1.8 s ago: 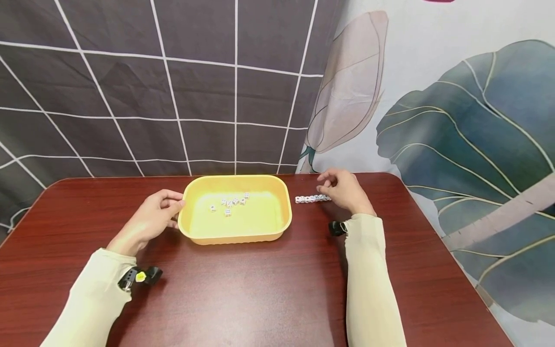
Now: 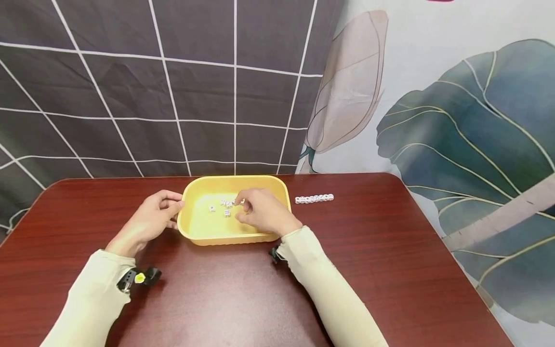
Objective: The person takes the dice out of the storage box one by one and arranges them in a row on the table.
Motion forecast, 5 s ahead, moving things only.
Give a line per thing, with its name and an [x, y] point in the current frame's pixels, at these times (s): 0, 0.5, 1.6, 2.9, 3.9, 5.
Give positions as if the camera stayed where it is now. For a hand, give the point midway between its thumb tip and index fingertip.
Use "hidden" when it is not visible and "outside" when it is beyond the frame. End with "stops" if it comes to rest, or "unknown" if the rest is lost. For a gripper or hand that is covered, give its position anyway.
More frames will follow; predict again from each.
small white die: [223, 202] [223, 202] [223, 202] [223, 202] [235, 216] [246, 206]
right hand: [240, 212] [225, 220] [221, 222] [228, 212] [239, 219] [251, 210]

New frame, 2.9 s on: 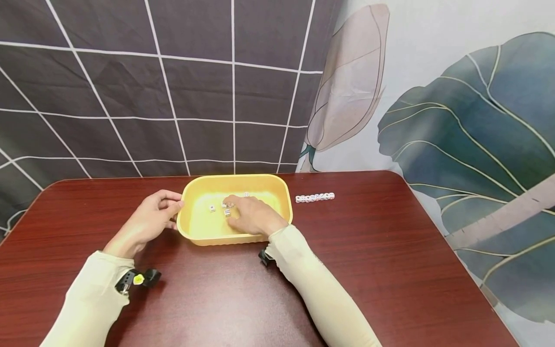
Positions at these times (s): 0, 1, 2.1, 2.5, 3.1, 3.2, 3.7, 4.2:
small white die: [224, 204] [235, 216] [245, 205] [258, 198] [279, 189] [284, 188] [303, 186] [318, 186]
right hand: [228, 212] [238, 219] [251, 210] [264, 202] [286, 194] [290, 193] [309, 190] [324, 189]

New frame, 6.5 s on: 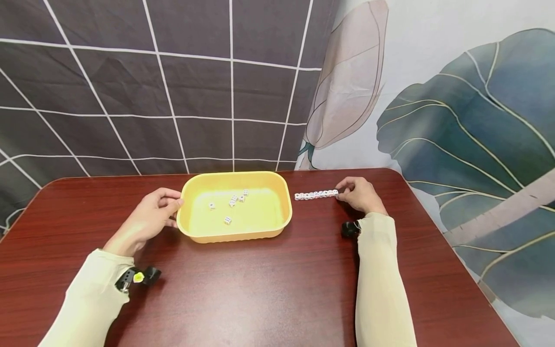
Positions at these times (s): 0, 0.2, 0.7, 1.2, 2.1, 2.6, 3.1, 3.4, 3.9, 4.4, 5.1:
small white die: [245, 194] [245, 194] [245, 194] [245, 194] [245, 194] [245, 194] [245, 196] [246, 204] [246, 204] [248, 199] [258, 191]
right hand: [342, 193] [343, 190] [325, 178] [300, 178] [266, 188] [251, 196] [250, 202] [252, 206] [252, 207] [252, 203] [263, 194]

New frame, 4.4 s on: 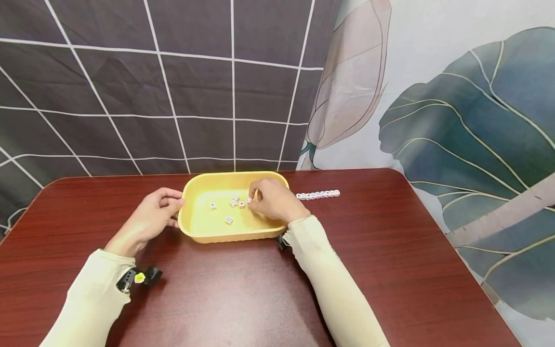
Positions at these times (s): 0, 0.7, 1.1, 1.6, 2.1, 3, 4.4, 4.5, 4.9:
small white die: [249, 200] [259, 191] [267, 187] [280, 182] [292, 178] [319, 177] [345, 186] [345, 188] [344, 191]
right hand: [254, 203] [264, 194] [272, 190] [284, 186] [298, 182] [326, 180] [351, 189] stops

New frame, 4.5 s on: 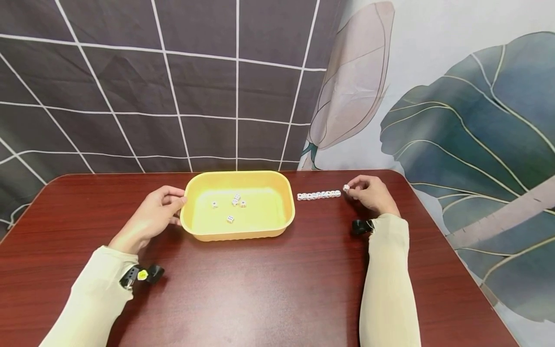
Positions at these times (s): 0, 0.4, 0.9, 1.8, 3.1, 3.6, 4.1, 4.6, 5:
right hand: [352, 191] [351, 193] [348, 194] [342, 182] [291, 183] [274, 188] [260, 195] [251, 201] [249, 204]

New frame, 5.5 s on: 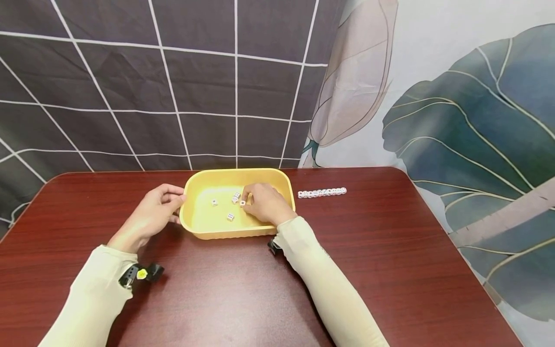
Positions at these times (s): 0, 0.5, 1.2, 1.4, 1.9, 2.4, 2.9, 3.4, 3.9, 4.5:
small white die: [242, 202] [247, 198] [256, 191] [260, 188] [269, 183] [282, 178] [295, 175] [309, 173] [323, 171] [338, 173]
right hand: [246, 206] [252, 202] [261, 195] [264, 193] [275, 187] [287, 181] [300, 179] [314, 177] [328, 175] [344, 176]

